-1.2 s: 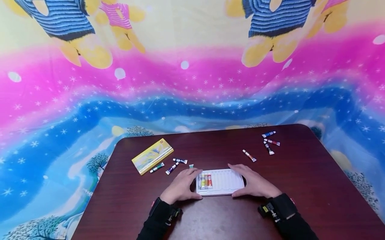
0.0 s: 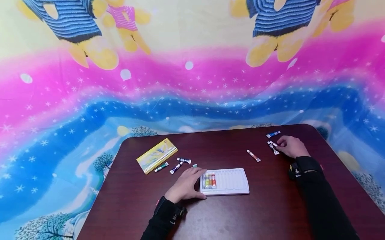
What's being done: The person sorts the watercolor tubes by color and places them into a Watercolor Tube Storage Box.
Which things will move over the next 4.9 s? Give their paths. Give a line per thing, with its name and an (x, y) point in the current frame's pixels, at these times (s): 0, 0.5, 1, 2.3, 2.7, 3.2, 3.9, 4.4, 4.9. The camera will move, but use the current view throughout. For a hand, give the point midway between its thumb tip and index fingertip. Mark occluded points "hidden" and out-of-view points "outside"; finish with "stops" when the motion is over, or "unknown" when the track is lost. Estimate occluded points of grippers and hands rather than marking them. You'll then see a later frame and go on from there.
crimson paint tube: (277, 145) (275, 144) (251, 155) (216, 178) stops
right hand: (279, 147) (274, 144) (249, 156) (217, 175) (216, 177) (217, 179) (218, 180) (222, 180) (237, 181)

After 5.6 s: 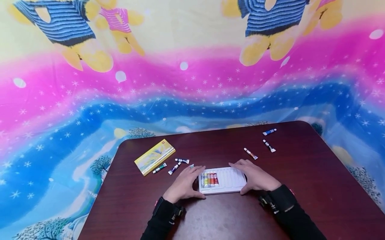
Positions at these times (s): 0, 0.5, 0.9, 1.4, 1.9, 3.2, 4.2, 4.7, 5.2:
purple paint tube: (174, 169) (178, 166) (177, 172) (179, 168) (191, 168) (217, 177) (218, 179) stops
left hand: (206, 181) (183, 166) (181, 171) (183, 167) (196, 166) (223, 178) (222, 182) (221, 186) (220, 189)

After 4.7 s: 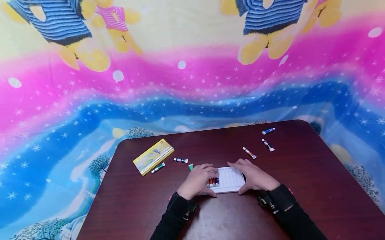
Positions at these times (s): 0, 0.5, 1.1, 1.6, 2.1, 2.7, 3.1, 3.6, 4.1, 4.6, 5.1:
blue paint tube: (268, 131) (268, 131) (268, 131) (268, 131) (268, 131) (268, 131) (265, 133) (271, 135) (277, 138) (276, 140) (272, 140)
left hand: (219, 186) (219, 188) (218, 184) (209, 182) stops

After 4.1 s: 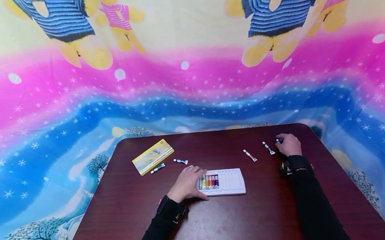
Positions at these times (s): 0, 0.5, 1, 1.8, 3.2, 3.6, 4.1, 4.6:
blue paint tube: (279, 141) (278, 143) (274, 143) (230, 168) (220, 179) stops
right hand: (278, 140) (276, 143) (273, 142) (230, 166) (219, 176) stops

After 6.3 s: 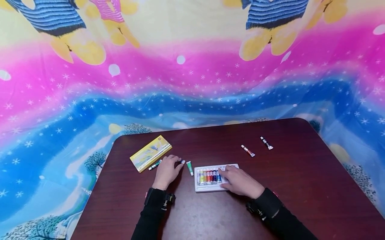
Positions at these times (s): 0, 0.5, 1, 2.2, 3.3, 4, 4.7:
dark blue paint tube: (180, 162) (176, 163) (184, 157) (218, 174) (222, 175) stops
left hand: (182, 163) (178, 164) (186, 157) (217, 176) (207, 179) stops
right hand: (220, 179) (219, 179) (219, 179) (217, 165) (221, 170) (222, 174) (220, 175)

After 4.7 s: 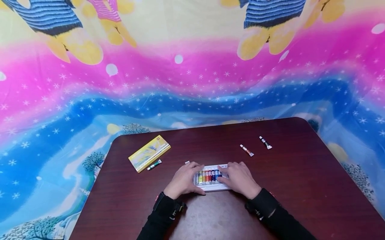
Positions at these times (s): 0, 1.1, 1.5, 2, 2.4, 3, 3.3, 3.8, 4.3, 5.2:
left hand: (206, 179) (206, 179) (206, 179) (206, 179) (201, 176) (183, 167) (187, 169) (182, 169) (182, 168) (191, 166)
right hand: (219, 174) (226, 175) stops

